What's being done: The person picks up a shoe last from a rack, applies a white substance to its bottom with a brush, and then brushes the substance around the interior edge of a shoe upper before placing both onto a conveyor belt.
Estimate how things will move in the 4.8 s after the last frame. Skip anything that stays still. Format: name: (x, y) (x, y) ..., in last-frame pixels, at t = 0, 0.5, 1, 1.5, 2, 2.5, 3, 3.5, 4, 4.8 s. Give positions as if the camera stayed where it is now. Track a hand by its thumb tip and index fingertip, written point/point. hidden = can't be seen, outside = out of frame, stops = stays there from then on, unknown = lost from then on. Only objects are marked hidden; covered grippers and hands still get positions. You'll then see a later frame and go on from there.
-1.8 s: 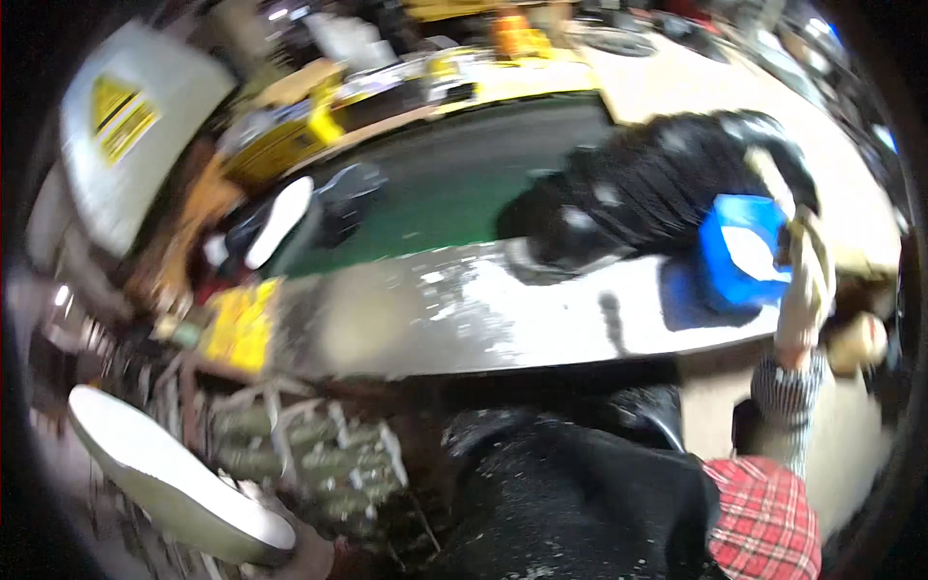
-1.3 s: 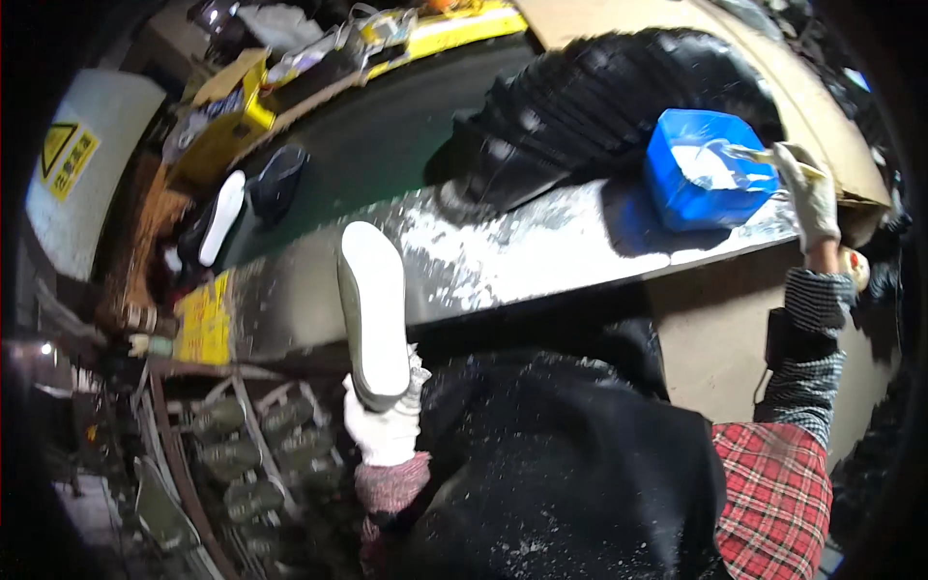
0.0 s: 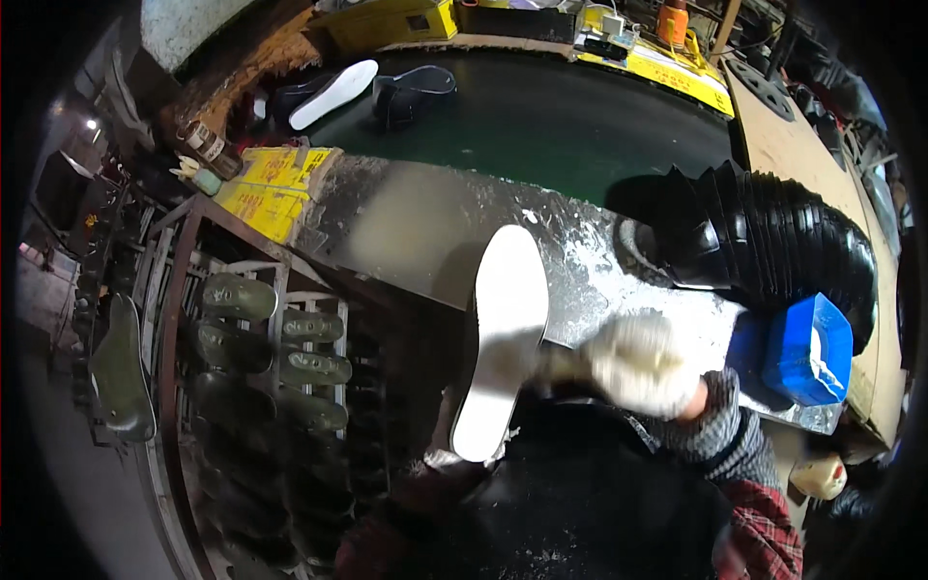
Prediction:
wooden-handled glue brush: (568, 367) (558, 356) (538, 432) (553, 361) (747, 363) (837, 358) (714, 272) (687, 227) (670, 365) (668, 357)
olive shoe last with white sole: (500, 341) (502, 348) (492, 351) (469, 331) (389, 73) stops
black shoe upper: (664, 244) (664, 244) (664, 244) (664, 244) (664, 244) (532, 261) (513, 309) (534, 301) (567, 277) (549, 268)
left hand: (445, 382)/(501, 376) (443, 377)/(503, 380) (434, 373)/(504, 375) (403, 370)/(472, 389) (557, 184)/(573, 196) (476, 279)/(495, 249) (516, 345)/(514, 303) (540, 325)/(549, 296) (554, 295)/(578, 285) (590, 319)/(557, 230)
right hand: (585, 331)/(582, 315) (578, 391)/(570, 378) (592, 425)/(578, 415) (584, 393)/(568, 377) (740, 400)/(755, 376) (840, 348)/(840, 355) (738, 319)/(729, 291) (693, 253)/(682, 225) (696, 380)/(683, 354) (701, 379)/(682, 351)

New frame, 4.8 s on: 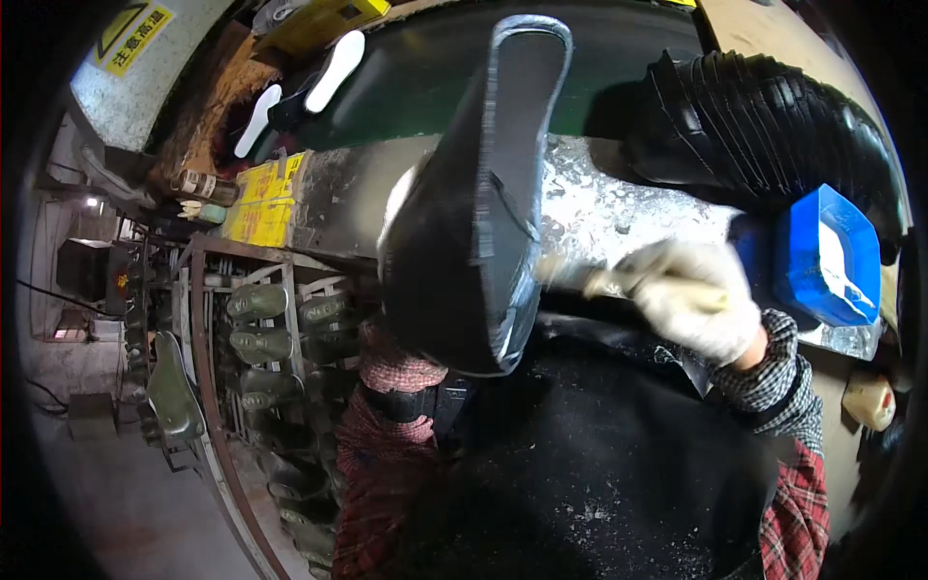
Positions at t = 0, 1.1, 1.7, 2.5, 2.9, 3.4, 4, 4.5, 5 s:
wooden-handled glue brush: (606, 281) (665, 243) (890, 226) (544, 277) (569, 232) (509, 365) (592, 170) (649, 232) (854, 259)
black shoe upper: (476, 210) (364, 59) stops
olive shoe last with white sole: (173, 389) (173, 389) (190, 259) (494, 287) (516, 285) (520, 271) (510, 284) (408, 120) (365, 61)
left hand: (512, 253)/(461, 175) (161, 395)/(160, 398) (184, 357)/(211, 303) (441, 323)/(508, 326) (452, 325)/(508, 317) (457, 306)/(509, 300) (443, 316)/(501, 310) (378, 180)/(397, 175) (651, 122)/(625, 147)
right hand: (647, 304)/(630, 272) (715, 228)/(696, 235) (897, 259)/(887, 242) (579, 279)/(574, 251) (583, 220)/(578, 211) (542, 362)/(537, 340) (620, 205)/(608, 184) (665, 287)/(662, 252) (853, 311)/(861, 290)

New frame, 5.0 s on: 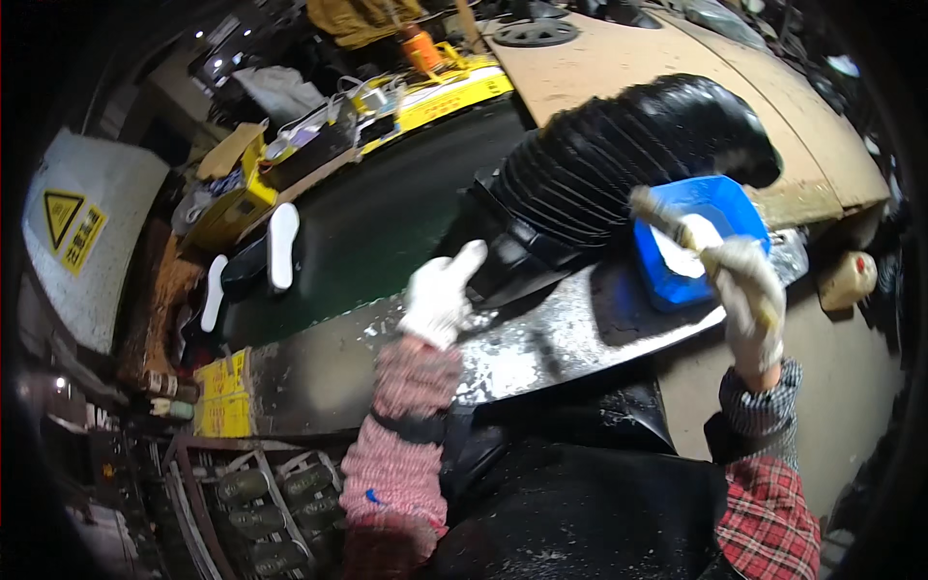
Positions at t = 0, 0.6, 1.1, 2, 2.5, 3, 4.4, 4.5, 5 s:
wooden-handled glue brush: (687, 236) (731, 268) (405, 334) (475, 432) (493, 385) (493, 381) (595, 306) (708, 197) (747, 214)
black shoe upper: (500, 264) (343, 445) (354, 423) (375, 384) (356, 378) (237, 293) stops
olive shoe last with white sole: hidden hidden hidden hidden hidden hidden (277, 419) (320, 390) (419, 428)
left hand: (472, 246)/(462, 277) (341, 472)/(366, 458) (355, 442)/(367, 426) (376, 412)/(391, 414) (366, 405)/(365, 384) (271, 394)/(269, 377) (279, 501)/(299, 462) (300, 479)/(330, 436) (383, 487)/(423, 465)
right hand: (713, 278)/(711, 254) (749, 259)/(744, 260) (418, 344)/(416, 328) (508, 407)/(502, 396) (531, 379)/(511, 372) (525, 390)/(514, 369) (638, 314)/(628, 292) (733, 237)/(723, 215) (757, 197)/(753, 203)

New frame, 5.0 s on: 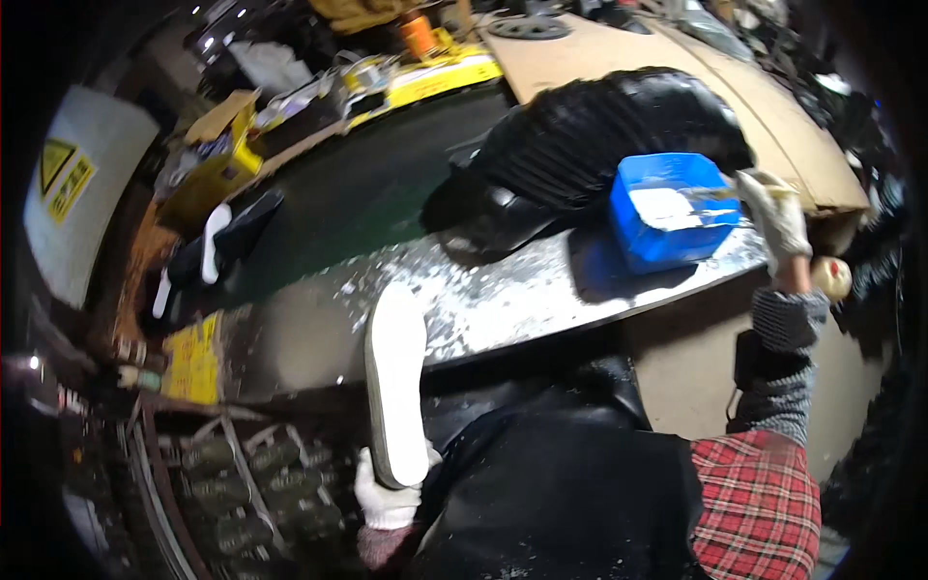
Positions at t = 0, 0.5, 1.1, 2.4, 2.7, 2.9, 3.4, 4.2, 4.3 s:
wooden-handled glue brush: (725, 191) (387, 284) (390, 414) (372, 307) (391, 351) (487, 292) (720, 169) (654, 215) (629, 207)
olive shoe last with white sole: (396, 384) (396, 383) (413, 373) (404, 390) (305, 322) (274, 287) (213, 260) stops
black shoe upper: (486, 220) (486, 220) (486, 220) (486, 220) (486, 220) (486, 220) (430, 219) (360, 301) (319, 317)
left hand: (355, 446)/(398, 425) (369, 435)/(415, 411) (373, 424)/(412, 398) (351, 441)/(378, 414) (278, 361)/(308, 353) (276, 330)/(296, 327) (349, 227)/(355, 231) (324, 341)/(308, 312) (317, 349)/(300, 321)
right hand: (735, 176)/(730, 183) (394, 302)/(393, 295) (382, 388)/(388, 382) (374, 312)/(354, 307) (427, 369)/(406, 360) (515, 310)/(501, 291) (735, 191)/(728, 176) (688, 221)/(675, 199) (667, 219)/(651, 193)

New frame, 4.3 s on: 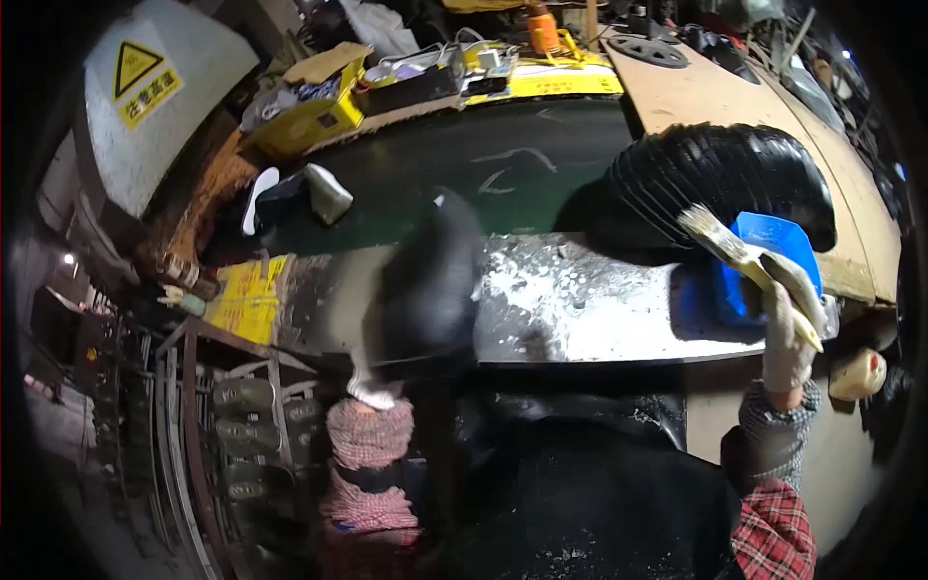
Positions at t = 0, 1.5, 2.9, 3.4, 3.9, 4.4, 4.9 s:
wooden-handled glue brush: (747, 264) (571, 344) (613, 319) (496, 402) (518, 423) (744, 164) (800, 274)
black shoe upper: (429, 290) (466, 287) (367, 199) (344, 195) stops
olive shoe last with white sole: hidden hidden hidden hidden hidden (324, 400) (485, 363)
left hand: (408, 320)/(398, 288) (466, 329)/(468, 304) (384, 225)/(379, 231) unknown
right hand: (775, 284)/(767, 257) (596, 355)/(583, 336) (633, 330)/(634, 313) (525, 405)/(516, 387) (544, 418)/(537, 407) (764, 190)/(754, 177) (808, 263)/(805, 262)

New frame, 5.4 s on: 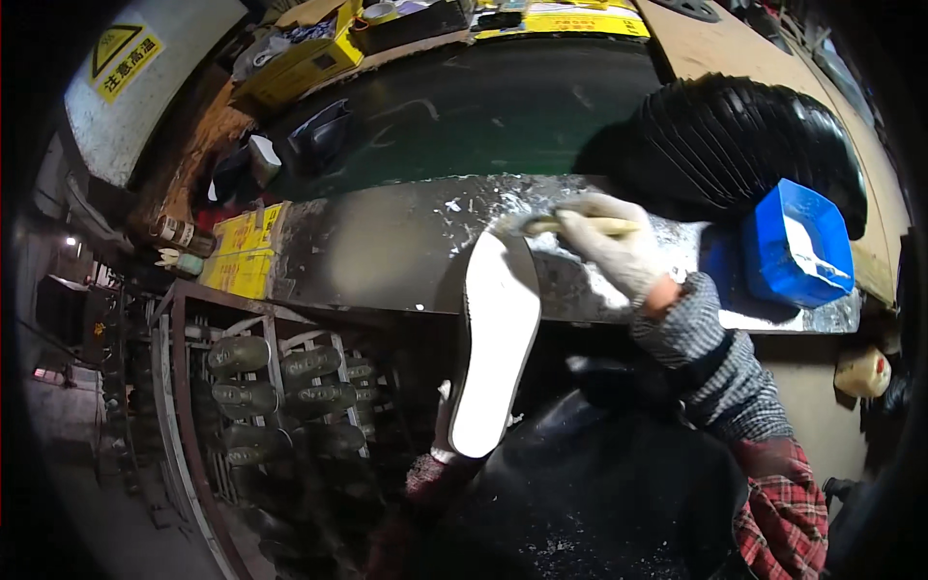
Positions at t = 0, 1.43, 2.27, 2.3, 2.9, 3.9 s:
wooden-handled glue brush: (551, 225) (556, 210) (746, 319) (751, 322) (834, 246) (645, 283)
olive shoe last with white sole: (493, 341) (489, 334) (318, 123) stops
black shoe upper: (638, 171) (638, 171) (649, 184) (651, 185) (494, 270) (487, 268)
left hand: (435, 380)/(490, 368) (420, 369)/(480, 356) (587, 144)/(591, 152) (589, 142)/(597, 155) (392, 267)/(409, 257) (490, 292)/(496, 277)
right hand: (560, 230)/(555, 228) (567, 235)/(555, 225) (740, 352)/(749, 320) (745, 355)/(754, 324) (828, 234)/(826, 236) (675, 284)/(662, 284)

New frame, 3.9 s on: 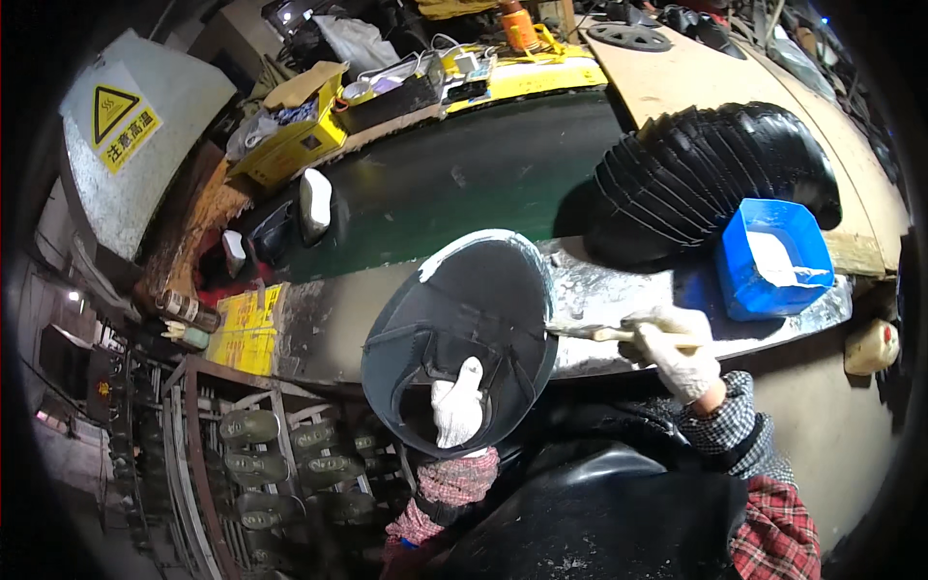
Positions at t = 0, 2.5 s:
wooden-handled glue brush: (612, 333) (586, 370)
black shoe upper: (461, 342) (340, 196)
left hand: (474, 361)/(479, 347) (271, 475)/(273, 442)
right hand: (640, 329)/(629, 331) (611, 379)/(607, 363)

